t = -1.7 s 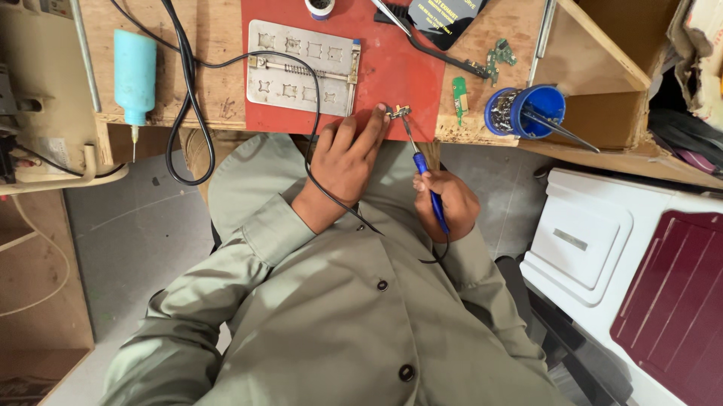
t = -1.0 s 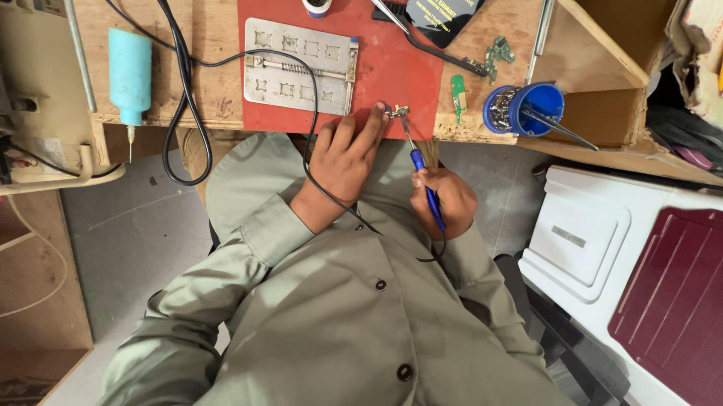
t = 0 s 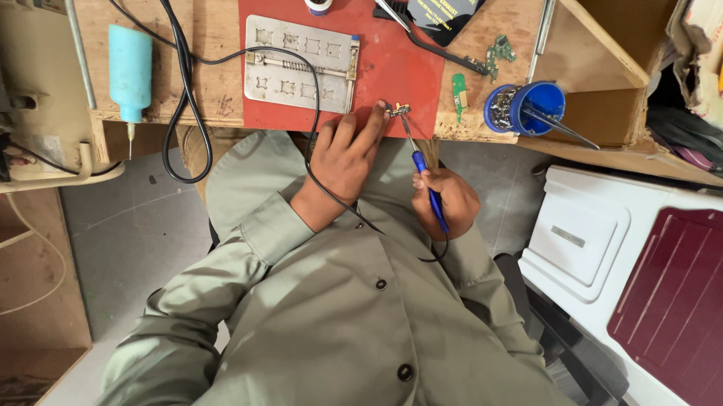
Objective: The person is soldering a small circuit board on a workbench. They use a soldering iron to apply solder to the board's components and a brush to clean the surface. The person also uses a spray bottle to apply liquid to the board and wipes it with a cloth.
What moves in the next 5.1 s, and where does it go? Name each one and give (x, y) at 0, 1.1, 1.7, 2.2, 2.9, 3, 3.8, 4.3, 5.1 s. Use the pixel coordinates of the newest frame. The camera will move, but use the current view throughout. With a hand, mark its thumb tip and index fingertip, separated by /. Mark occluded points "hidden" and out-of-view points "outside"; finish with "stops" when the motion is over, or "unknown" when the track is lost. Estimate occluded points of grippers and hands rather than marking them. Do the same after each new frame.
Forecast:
blue soldering iron: (421, 166) (427, 162) (426, 162) (426, 162) (425, 165) (424, 165) (423, 158) (426, 151) (443, 142)
right hand: (422, 181)/(427, 178) (428, 177)/(432, 173) (428, 176)/(432, 172) (427, 178)/(430, 174) (427, 180)/(430, 177) (426, 179)/(430, 179) (423, 166)/(427, 167) (434, 151)/(434, 155) (452, 138)/(447, 144)

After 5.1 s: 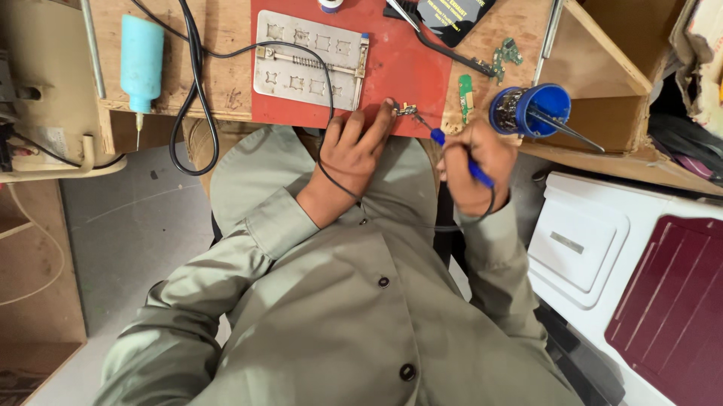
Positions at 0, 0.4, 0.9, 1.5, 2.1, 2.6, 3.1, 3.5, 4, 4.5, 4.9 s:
blue soldering iron: (446, 143) (454, 118) (449, 120) (445, 119) (444, 106) (443, 106) (445, 108) (447, 111) (447, 120) (446, 120) (481, 130)
right hand: (456, 139)/(451, 145) (454, 116)/(457, 116) (448, 127)/(448, 114) (445, 127)/(443, 108) (442, 111)/(444, 95) (441, 112)/(442, 96) (442, 115)/(443, 101) (442, 117)/(446, 103) (443, 125)/(444, 113) (443, 122)/(442, 110) (472, 137)/(468, 123)

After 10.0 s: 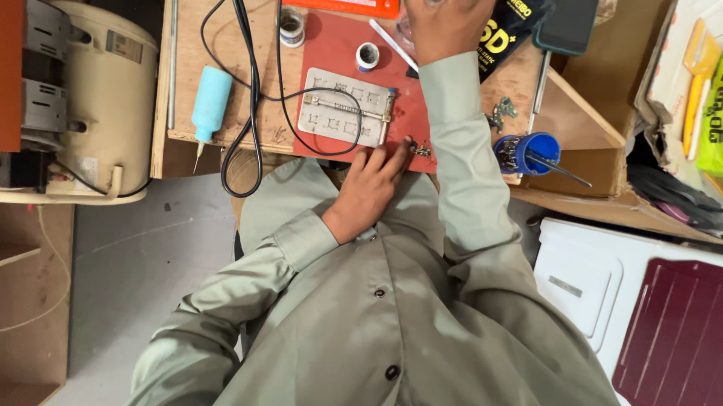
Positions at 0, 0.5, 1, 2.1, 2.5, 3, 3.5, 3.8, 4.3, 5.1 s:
clear spray bottle: hidden (474, 179) (440, 221) (442, 223) (577, 234) (449, 228) (494, 227) (462, 233) (560, 223) (447, 224)

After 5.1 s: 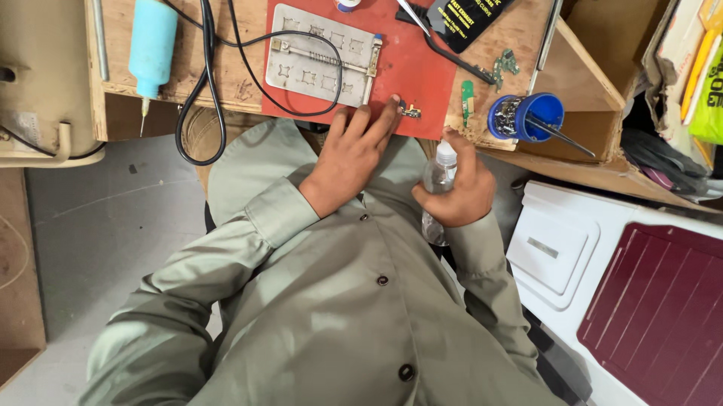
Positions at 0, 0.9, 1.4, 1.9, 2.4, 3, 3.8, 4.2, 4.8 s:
small circuit board: (409, 111) (403, 133) (399, 113) stops
clear spray bottle: (438, 192) (443, 188) (434, 182) (426, 181) (425, 181) (535, 42) hidden hidden hidden
black cleaning brush: (446, 54) (446, 54) (446, 54) (446, 54) (446, 54) (446, 54) (445, 57) (445, 58) (474, 92)
left hand: (375, 146)/(391, 106) (383, 148)/(394, 128) (388, 125)/(386, 114) (373, 142)/(381, 113) stops
right hand: (419, 182)/(450, 129) (422, 179)/(462, 122) (415, 177)/(445, 119) (408, 180)/(431, 119) (405, 173)/(430, 114) (469, 76)/outside unknown

